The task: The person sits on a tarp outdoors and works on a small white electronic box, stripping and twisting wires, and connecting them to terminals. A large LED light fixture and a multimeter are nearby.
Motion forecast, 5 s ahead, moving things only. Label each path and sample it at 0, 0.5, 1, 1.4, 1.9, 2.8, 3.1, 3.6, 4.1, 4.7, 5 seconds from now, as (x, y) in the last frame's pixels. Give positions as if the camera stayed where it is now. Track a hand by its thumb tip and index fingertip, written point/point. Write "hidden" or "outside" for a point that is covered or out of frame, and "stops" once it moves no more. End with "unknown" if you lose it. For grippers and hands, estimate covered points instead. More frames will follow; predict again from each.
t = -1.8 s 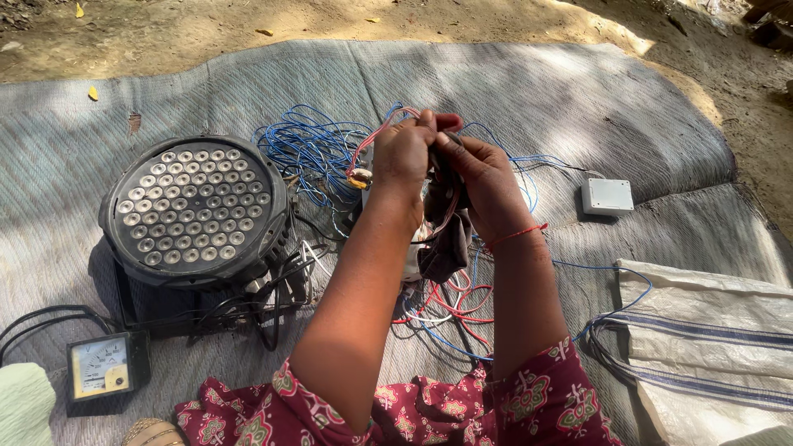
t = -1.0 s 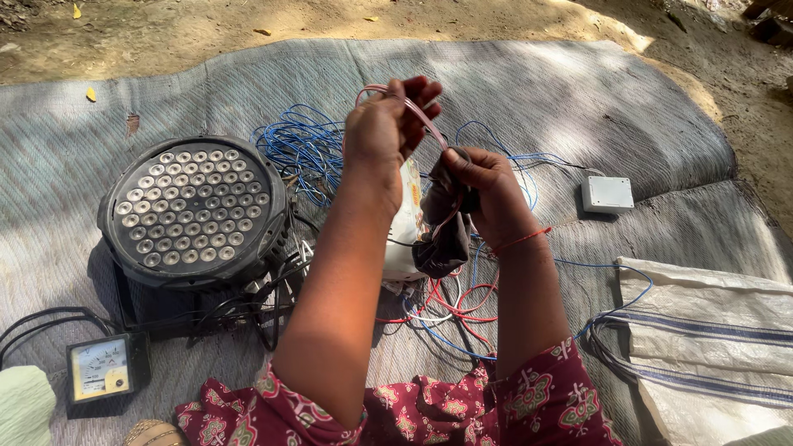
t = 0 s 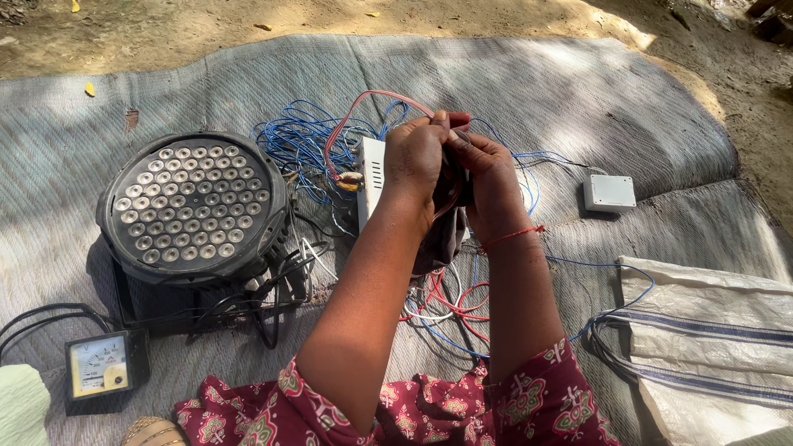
red and white ribbon cable: (421, 107) (416, 106) (417, 106) (416, 109) (409, 110) (401, 97) (408, 98) (412, 100) (411, 104) stops
dark cloth rag: (447, 217) (444, 205) (444, 211) (445, 220) (441, 225) (434, 232) (435, 230) (435, 228) (435, 232) stops
left hand: (440, 115)/(469, 119) (432, 111)/(461, 114) (431, 114)/(459, 116) (429, 121)/(461, 124) (420, 124)/(450, 122) (411, 101)/(441, 101) (430, 96)/(449, 97) (430, 110)/(455, 109) (429, 111)/(455, 113) stops
right hand: (457, 135)/(444, 144) (478, 147)/(445, 144) (456, 139)/(434, 147) (444, 144)/(430, 156) (437, 154)/(428, 171) (431, 164)/(424, 181) (432, 157)/(426, 180) (433, 155)/(423, 171) (427, 161)/(420, 174) stops

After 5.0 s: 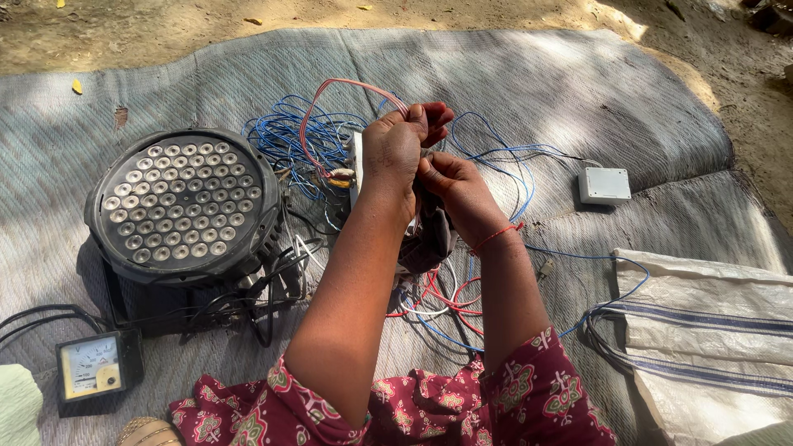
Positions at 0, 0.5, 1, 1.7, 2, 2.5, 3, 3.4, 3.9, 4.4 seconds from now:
red and white ribbon cable: (399, 105) (397, 107) (395, 108) (393, 109) (392, 110) (394, 111) (395, 114) (397, 118) (402, 123) (402, 124)
dark cloth rag: (428, 232) (427, 234) (426, 237) (425, 242) (424, 244) (425, 249) (426, 251) (426, 254) (424, 260) (424, 262)
left hand: (417, 110)/(442, 110) (418, 112)/(440, 110) (416, 111)/(438, 109) (413, 114)/(435, 109) (413, 110)/(436, 109) (421, 114)/(438, 107) (418, 113)/(436, 111) (421, 120)/(437, 115) (432, 125)/(446, 126) (433, 129)/(446, 128)
right hand: (420, 160)/(413, 177) (421, 163)/(413, 179) (418, 172)/(410, 190) (415, 181)/(405, 195) (413, 182)/(403, 197) (409, 188)/(400, 201) (407, 190)/(400, 205) (406, 201)/(396, 206) (396, 201)/(393, 213) (394, 200)/(394, 209)

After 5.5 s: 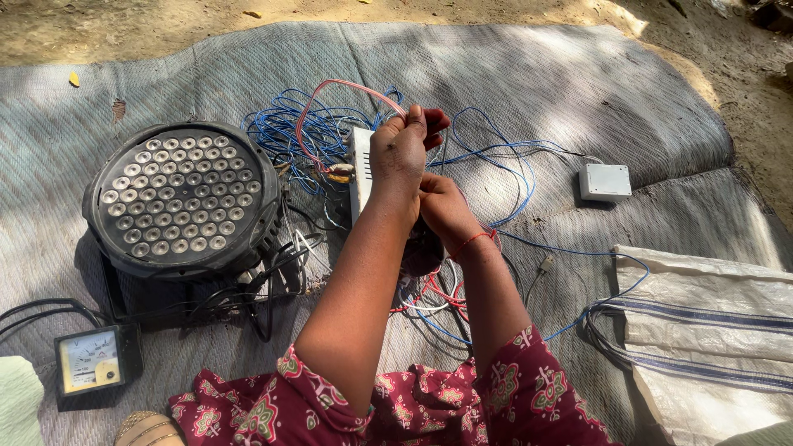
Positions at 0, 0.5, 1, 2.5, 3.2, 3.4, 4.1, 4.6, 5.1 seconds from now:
red and white ribbon cable: (396, 108) (383, 105) (380, 98) (375, 86) (396, 86) (395, 86) (393, 82) (396, 75) (427, 63)
dark cloth rag: (421, 249) (421, 245) (421, 242) (415, 236) (417, 219) (417, 219) (412, 231) (410, 230) (421, 207)
left hand: (415, 105)/(441, 116) (401, 107)/(424, 106) (398, 95)/(423, 97) (398, 95)/(419, 92) (411, 108)/(441, 114) (411, 104)/(440, 113) (407, 97)/(435, 102) (419, 90)/(439, 90) (431, 110)/(444, 113)
right hand: (404, 187)/(393, 186) (405, 183)/(394, 187) (406, 187)/(397, 193) (403, 179)/(396, 194) (413, 156)/(409, 172) (413, 159)/(404, 171) (398, 192)/(386, 193) (400, 191)/(391, 196) (427, 150)/(415, 158)

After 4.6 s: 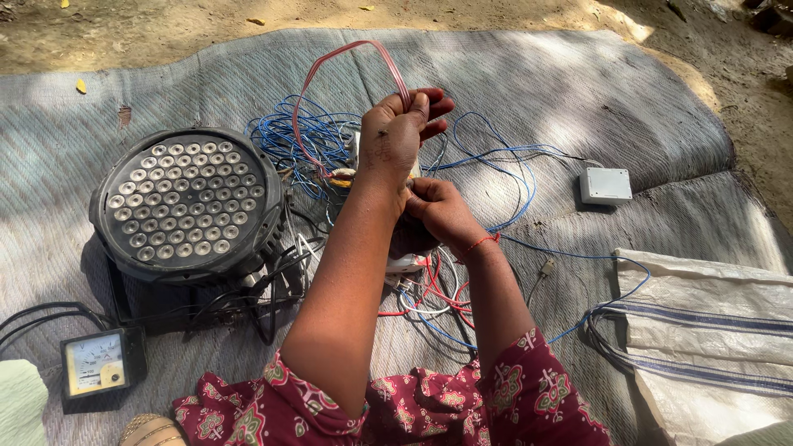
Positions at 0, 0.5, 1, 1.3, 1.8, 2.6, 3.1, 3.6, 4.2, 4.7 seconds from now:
red and white ribbon cable: (398, 79) (429, 67) (444, 76) (440, 81) (442, 81) (447, 92) (447, 95) (453, 105) (453, 123) (451, 148)
dark cloth rag: (413, 233) (423, 210) (426, 207) (423, 210) (415, 223) (415, 230) (415, 236) (415, 240) (414, 247) (414, 253)
left hand: (420, 94)/(440, 94) (432, 114)/(445, 116) (432, 128)/(450, 134) (429, 133)/(444, 139) (425, 129)/(443, 134) (431, 136)/(451, 141) (429, 137)/(449, 141) (436, 131)/(452, 135) (439, 135)/(450, 143) (444, 150)/(449, 158)
right hand: (402, 194)/(394, 199) (429, 153)/(417, 161) (429, 153)/(418, 163) (422, 161)/(413, 163) (407, 185)/(399, 176) (408, 195)/(401, 188) (406, 197)/(399, 192) (408, 199)/(400, 193) (404, 206)/(400, 201) (394, 210)/(401, 207)

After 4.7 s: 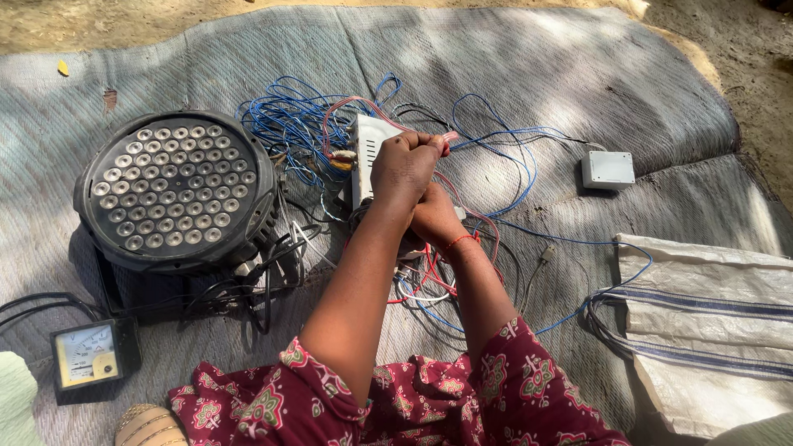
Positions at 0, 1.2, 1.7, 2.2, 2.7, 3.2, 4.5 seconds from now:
red and white ribbon cable: (449, 136) (449, 144) (449, 145) (447, 145) (447, 146) (447, 147) (445, 152)
left hand: (441, 139)/(447, 148) (442, 146)/(446, 159) (442, 147)/(445, 161) (439, 149)/(443, 161) (441, 149)/(445, 161) (440, 151)/(444, 162) (442, 155)/(440, 171)

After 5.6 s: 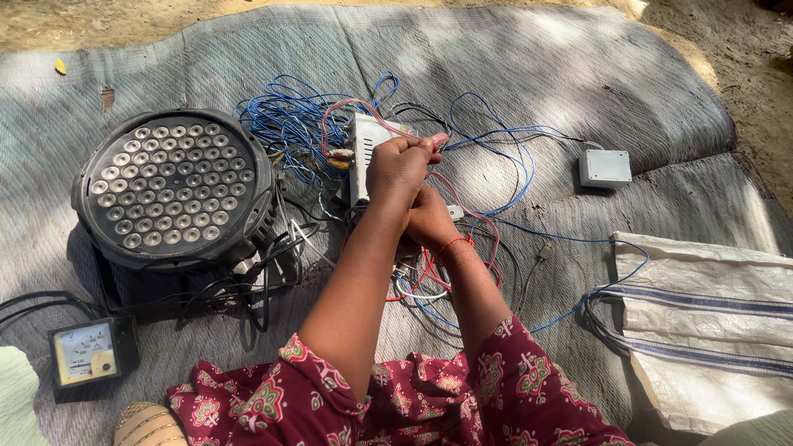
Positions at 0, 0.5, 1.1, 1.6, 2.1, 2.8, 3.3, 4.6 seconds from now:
red and white ribbon cable: (440, 139) (430, 130) stops
left hand: (430, 143)/(437, 151) (411, 133)/(422, 140) (412, 129)/(422, 137) (411, 128)/(421, 137) (414, 128)/(424, 138) (414, 131)/(424, 142) (412, 130)/(424, 139) (411, 136)/(421, 146)

